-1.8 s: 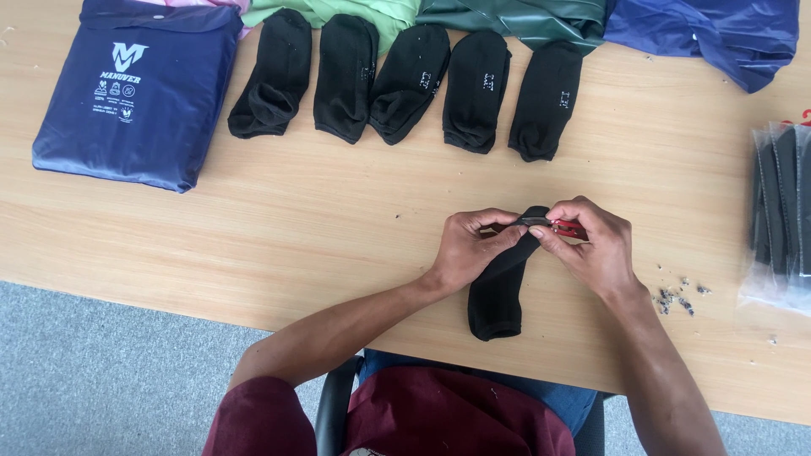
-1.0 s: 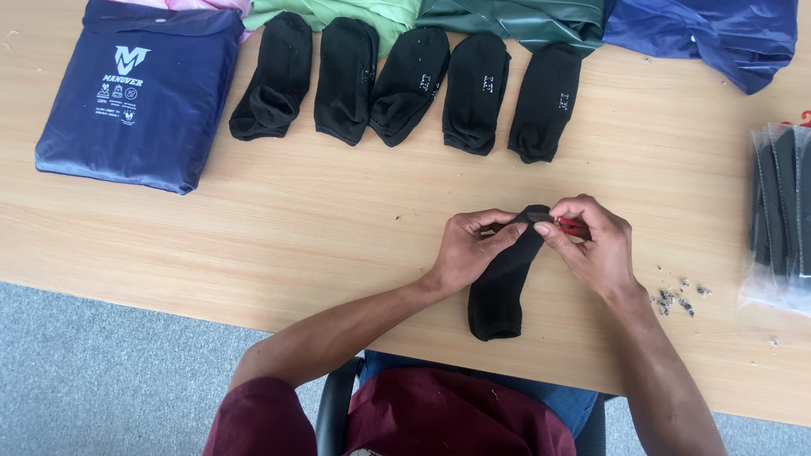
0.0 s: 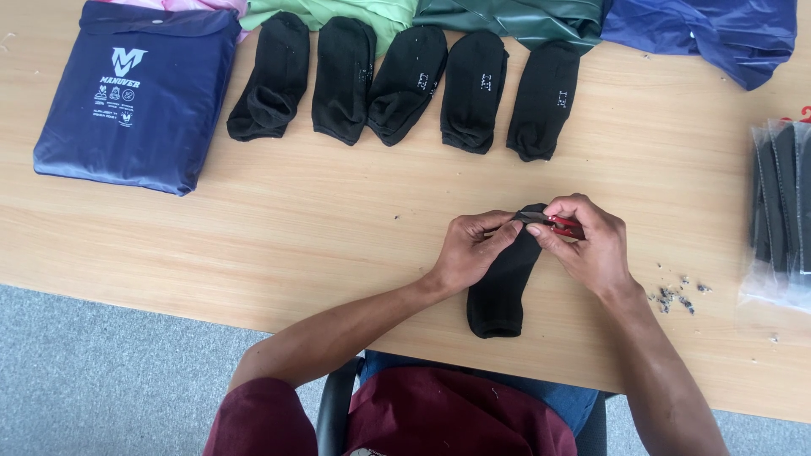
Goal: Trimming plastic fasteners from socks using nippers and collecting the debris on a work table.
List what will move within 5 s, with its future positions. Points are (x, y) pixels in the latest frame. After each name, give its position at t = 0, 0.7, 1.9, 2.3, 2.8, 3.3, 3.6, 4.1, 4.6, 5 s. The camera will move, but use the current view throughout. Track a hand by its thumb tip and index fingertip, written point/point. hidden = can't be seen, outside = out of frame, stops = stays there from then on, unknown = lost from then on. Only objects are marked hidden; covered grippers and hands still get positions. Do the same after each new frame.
left hand: (520, 220)/(532, 220) (521, 223)/(532, 225) (515, 219)/(525, 234) stops

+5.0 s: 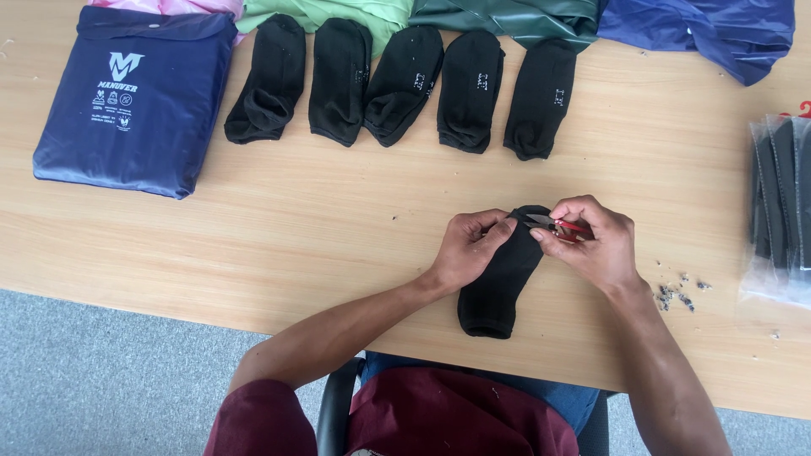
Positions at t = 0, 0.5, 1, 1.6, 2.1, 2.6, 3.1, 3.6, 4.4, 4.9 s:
red-handled thread nippers: (561, 225) (560, 226) (561, 225) (564, 224) (560, 226) (580, 211) (567, 216) (586, 210) (591, 208) (613, 202)
left hand: (510, 220)/(518, 234) (511, 221)/(519, 236) (512, 220)/(515, 242) (512, 216)/(511, 241) (514, 218)/(519, 238) (501, 214)/(505, 236) (512, 217)/(515, 220) (522, 217)/(511, 232) (539, 241)/(528, 246) (541, 236)/(537, 224)
right hand: (535, 228)/(553, 217) (537, 224)/(552, 217) (535, 225)/(551, 219) (539, 224)/(557, 216) (534, 226)/(551, 216) (558, 208)/(573, 197) (546, 219)/(549, 213) (559, 206)/(560, 202) (558, 209)/(559, 203) (585, 189)/(581, 197)

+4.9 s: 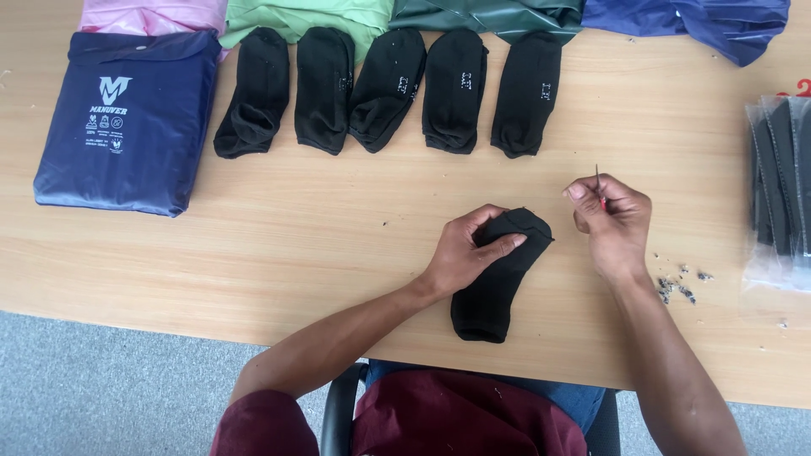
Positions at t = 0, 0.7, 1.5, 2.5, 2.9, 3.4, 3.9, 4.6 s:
red-handled thread nippers: (601, 196) (603, 193) (584, 195) (548, 213) (573, 204) (554, 216) stops
left hand: (527, 236)/(523, 224) (519, 230)/(515, 228) (500, 211)/(504, 201) (493, 199)/(499, 194) (493, 211)/(492, 209) (496, 211)/(492, 215) (499, 214)/(491, 220) (500, 219)/(493, 226)
right hand: (572, 185)/(569, 192) (577, 179)/(567, 198) (562, 188)/(552, 196) (522, 217)/(523, 207) (550, 196)/(548, 191) (537, 211)/(534, 219) (537, 210)/(535, 223) (541, 211)/(537, 230)

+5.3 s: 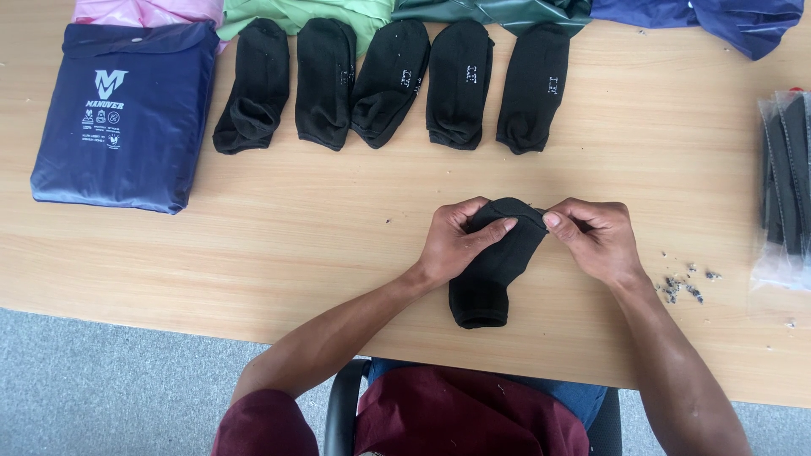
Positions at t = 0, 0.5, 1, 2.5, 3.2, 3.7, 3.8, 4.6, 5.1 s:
black ankle sock: (492, 263) (491, 265) (492, 266) (494, 277) (491, 280) (488, 282) stops
red-handled thread nippers: (561, 219) (561, 219) (560, 219) (558, 221) (557, 225) (556, 226) (556, 228) (562, 223) (583, 207)
left hand: (509, 221)/(503, 226) (511, 224)/(507, 226) (514, 225)/(512, 225) (522, 238)/(522, 239) (523, 240)/(524, 239) (522, 242)/(525, 240) (520, 243)/(524, 241) (523, 245)/(525, 246) (517, 243)/(516, 245)
right hand: (544, 211)/(541, 228) (540, 215)/(541, 229) (541, 215)/(541, 228) (540, 223)/(541, 219) (539, 228)/(541, 227) (536, 231)/(538, 227) (537, 232)/(539, 233) (536, 234)/(534, 209) (551, 205)/(549, 211)

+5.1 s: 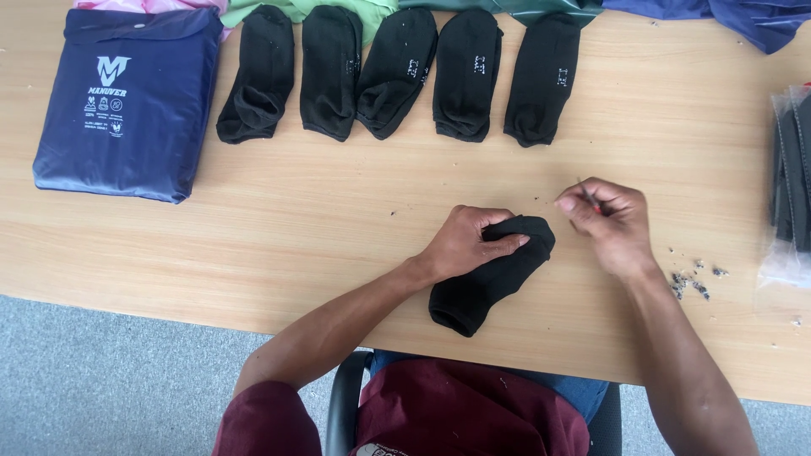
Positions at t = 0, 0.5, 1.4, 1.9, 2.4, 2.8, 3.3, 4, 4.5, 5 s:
black ankle sock: (490, 275) (489, 277) (488, 279) (487, 280) (488, 280) (488, 281) (488, 282) (488, 282) (496, 273) (507, 265)
red-handled thread nippers: (592, 201) (573, 212) (568, 226) (567, 226) (566, 229) (565, 229) (563, 232) (561, 231) (574, 220) (597, 216)
left hand: (524, 237)/(522, 239) (520, 233)/(517, 243) (527, 248)/(522, 252) (527, 246)/(510, 256) (528, 248)/(526, 250) (528, 251)/(531, 245) (529, 251)/(532, 245) (529, 255)/(531, 247) (532, 250)/(527, 249) (525, 247)/(527, 250)
right hand: (558, 199)/(557, 205) (565, 206)/(557, 209) (549, 235)/(552, 233) (552, 231)/(555, 233) (543, 237)/(547, 236) (542, 238)/(547, 238) (542, 240)/(546, 241) (543, 235)/(549, 240) (545, 227)/(544, 217) (561, 218)/(560, 210)

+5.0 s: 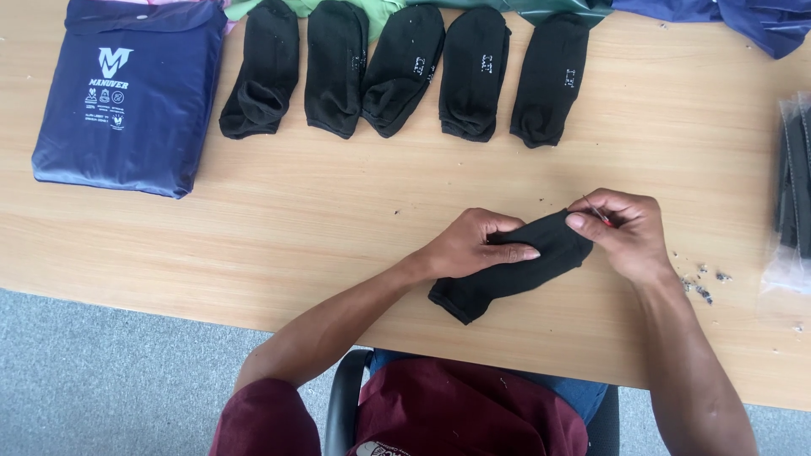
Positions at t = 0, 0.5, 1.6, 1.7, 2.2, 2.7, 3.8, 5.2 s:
black ankle sock: (512, 266) (520, 256) (517, 257) (515, 257) (510, 263) (504, 263) (499, 262) (494, 281)
red-handled thread nippers: (603, 218) (605, 218) (604, 206) (596, 210) (636, 197) (603, 223) (624, 194) (579, 241)
left hand: (530, 248)/(532, 250) (495, 194)/(544, 234) (531, 235)/(532, 224) (534, 234)/(536, 224) (534, 220)/(525, 234) (531, 220)/(517, 232) (524, 220)/(512, 230) (531, 247)/(534, 247)
right hand: (567, 219)/(566, 211) (570, 221)/(578, 202) (563, 213)/(575, 192) (557, 218)/(566, 195) (600, 189)/(594, 198) (553, 212)/(560, 204) (589, 184)/(595, 183) (537, 240)/(537, 219)

